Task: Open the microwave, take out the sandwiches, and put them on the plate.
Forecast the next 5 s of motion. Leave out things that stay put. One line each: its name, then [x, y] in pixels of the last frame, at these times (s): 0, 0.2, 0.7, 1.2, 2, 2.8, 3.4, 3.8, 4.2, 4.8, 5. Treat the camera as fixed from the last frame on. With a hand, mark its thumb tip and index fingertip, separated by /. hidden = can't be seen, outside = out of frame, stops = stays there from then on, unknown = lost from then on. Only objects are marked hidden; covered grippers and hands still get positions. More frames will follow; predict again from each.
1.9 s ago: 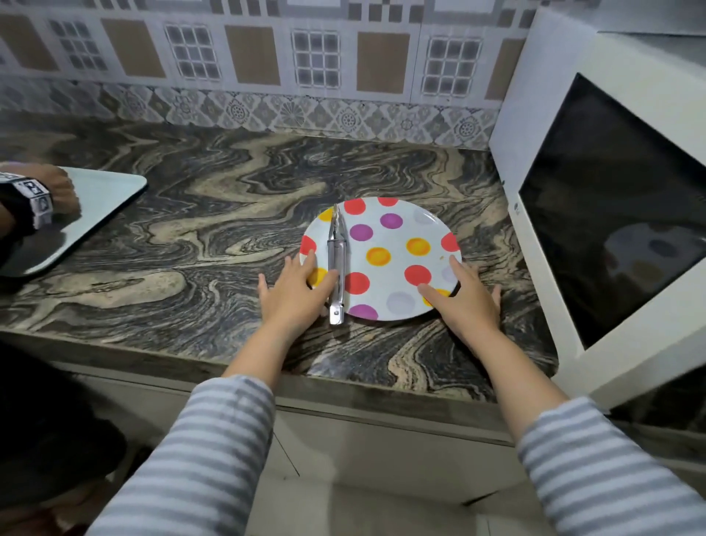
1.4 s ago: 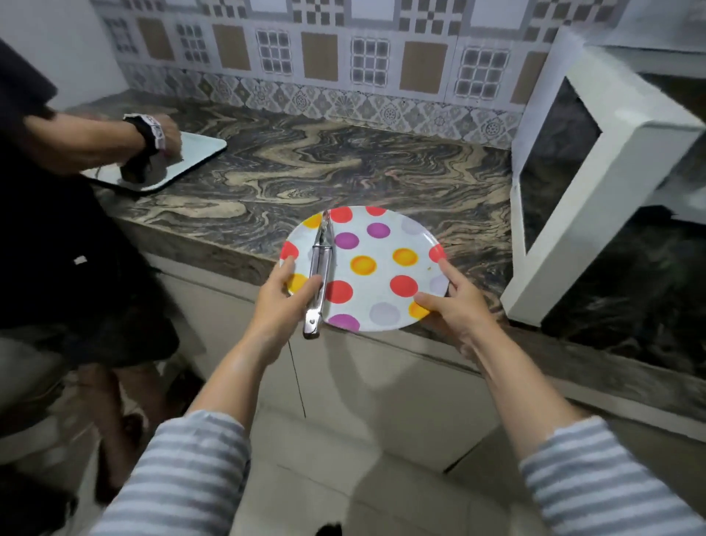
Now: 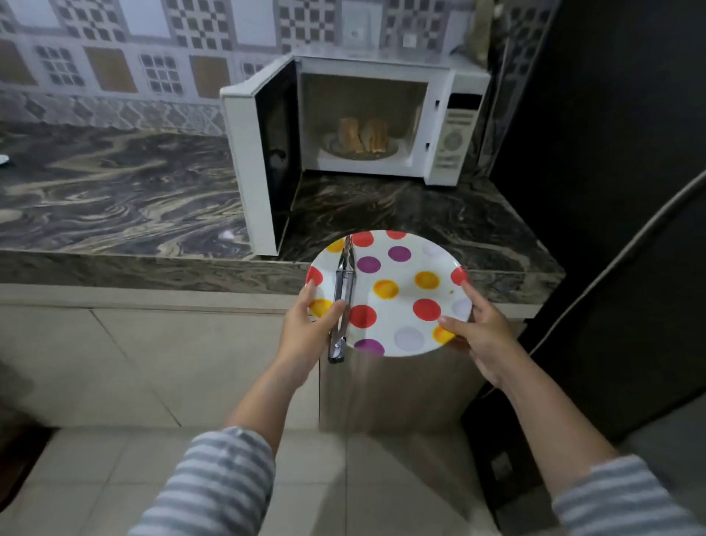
polka dot plate: [388, 292] [409, 260] [392, 207] stops
metal tongs: [342, 298] [367, 267] [362, 209] [365, 212] [369, 208] [380, 208] [379, 207] [376, 165] [358, 141] [360, 138] [374, 165]
sandwich: [350, 136] [350, 136] [350, 136] [350, 136] [350, 136] [350, 136] [350, 136] [350, 136] [350, 136] [354, 128] [366, 152]
left hand: [344, 301]/[318, 280] [368, 265]/[340, 250] [361, 207]/[340, 196] [365, 209]/[345, 205] [344, 203]/[357, 180] [362, 197]/[367, 194] [361, 199]/[363, 188] [351, 201]/[331, 197] stops
right hand: [436, 320]/[457, 279] [453, 283]/[471, 250] [418, 218]/[438, 195] [420, 212]/[429, 197] [368, 218]/[376, 215] [380, 206]/[381, 201] [394, 213]/[392, 208] [385, 178]/[392, 178] [368, 145]/[370, 153] [364, 147]/[368, 157] [379, 174]/[384, 181]

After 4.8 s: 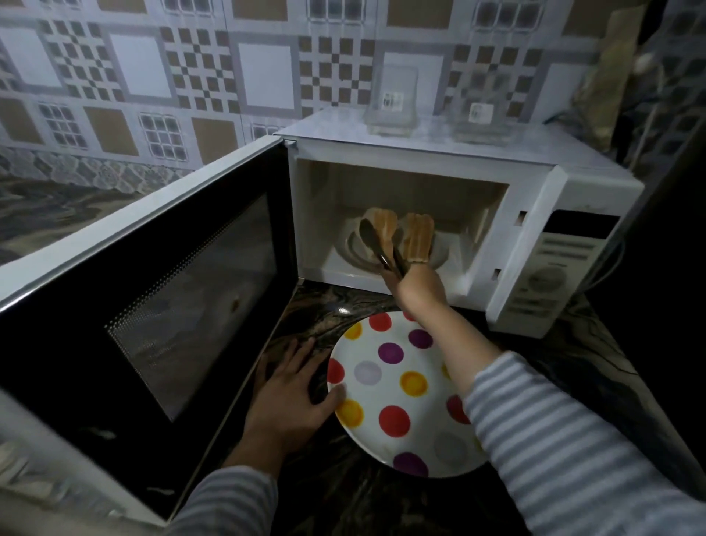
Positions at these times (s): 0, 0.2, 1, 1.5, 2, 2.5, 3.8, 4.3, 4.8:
metal tongs: [386, 252] [399, 311] [428, 421] [440, 278] [417, 253] [431, 274] [544, 422] [452, 418] [430, 427]
sandwich: [381, 230] [392, 277] [402, 381] [399, 389] stops
sandwich: [417, 236] [417, 236] [417, 236] [417, 236] [415, 235] [420, 251] [474, 409] stops
left hand: [344, 385]/[331, 343] [346, 387]/[330, 344] [344, 390]/[328, 346] [357, 412]/[327, 351] [354, 402]/[328, 347] [356, 406]/[329, 349] [368, 404]/[333, 331] [436, 437]/[428, 382] [385, 430]/[385, 401]
right hand: [389, 270]/[395, 284] [404, 334]/[414, 342] [429, 467]/[446, 443] [435, 300]/[457, 315] [416, 264]/[422, 282] [431, 279]/[439, 304] [562, 478]/[569, 458] [477, 451]/[466, 418] [499, 476]/[491, 423]

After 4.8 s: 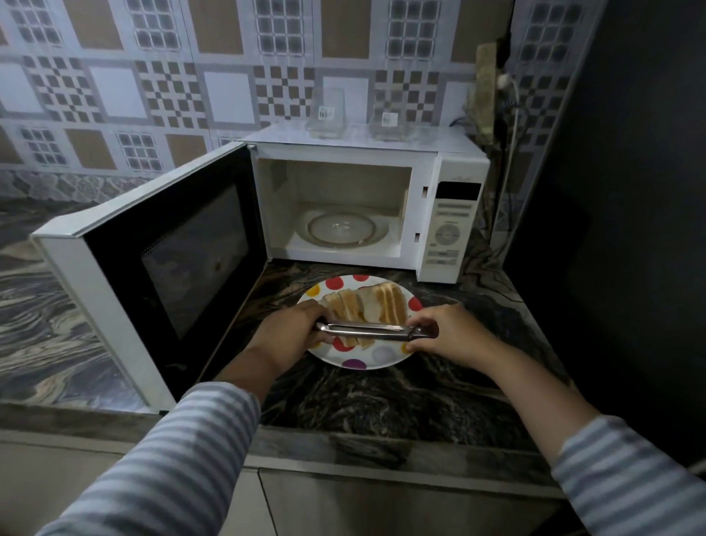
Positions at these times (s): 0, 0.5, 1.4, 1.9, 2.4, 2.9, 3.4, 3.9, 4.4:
polka dot plate: [360, 322] [360, 322] [360, 322] [360, 322] [358, 324] [336, 435] outside outside outside
metal tongs: [362, 329] [351, 333] [329, 342] [329, 342] [317, 337] [267, 508] outside outside outside
sandwich: [344, 312] [344, 312] [344, 312] [344, 312] [336, 315] [300, 442] outside outside outside
sandwich: [383, 304] [383, 304] [383, 304] [383, 304] [373, 313] [370, 473] outside outside outside
left hand: [332, 336]/[332, 319] [339, 341]/[337, 322] [323, 339]/[300, 316] [324, 320]/[301, 302] [318, 318]/[306, 301] [273, 438]/[269, 409] outside outside outside
right hand: [404, 349]/[402, 322] [356, 346]/[356, 307] [410, 306]/[408, 302] [415, 316]/[413, 300] [417, 322]/[417, 308] [419, 417]/[409, 378] outside/[318, 532] outside/[105, 506] [42, 410]/[52, 362]

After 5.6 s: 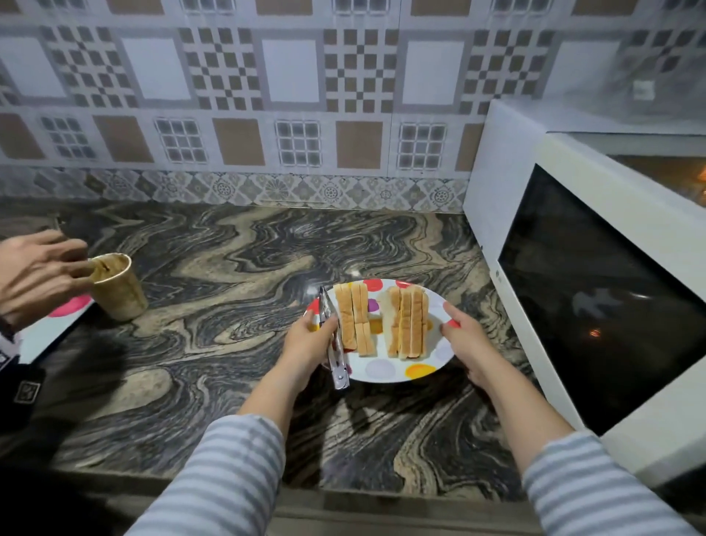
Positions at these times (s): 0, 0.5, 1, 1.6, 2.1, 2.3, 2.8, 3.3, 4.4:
polka dot plate: [378, 329] [378, 338] [374, 336] [351, 315] stops
sandwich: [354, 317] [358, 331] [354, 335] [354, 323] [354, 323] [354, 323] hidden hidden hidden
sandwich: [406, 322] [407, 336] [403, 338] [405, 335] [405, 335] [405, 335] [405, 335] hidden hidden
microwave door: [601, 298] [601, 298] [601, 298] [601, 298] [642, 313] [680, 299] [680, 241] [631, 221] [656, 214]
left hand: [338, 316]/[324, 308] [345, 320]/[327, 321] [323, 320]/[304, 317] [478, 330]/[473, 252] [677, 325]/outside outside outside outside outside
right hand: [446, 326]/[446, 303] [439, 333]/[449, 315] [445, 338]/[452, 318] [557, 390]/[566, 315] outside outside outside outside outside

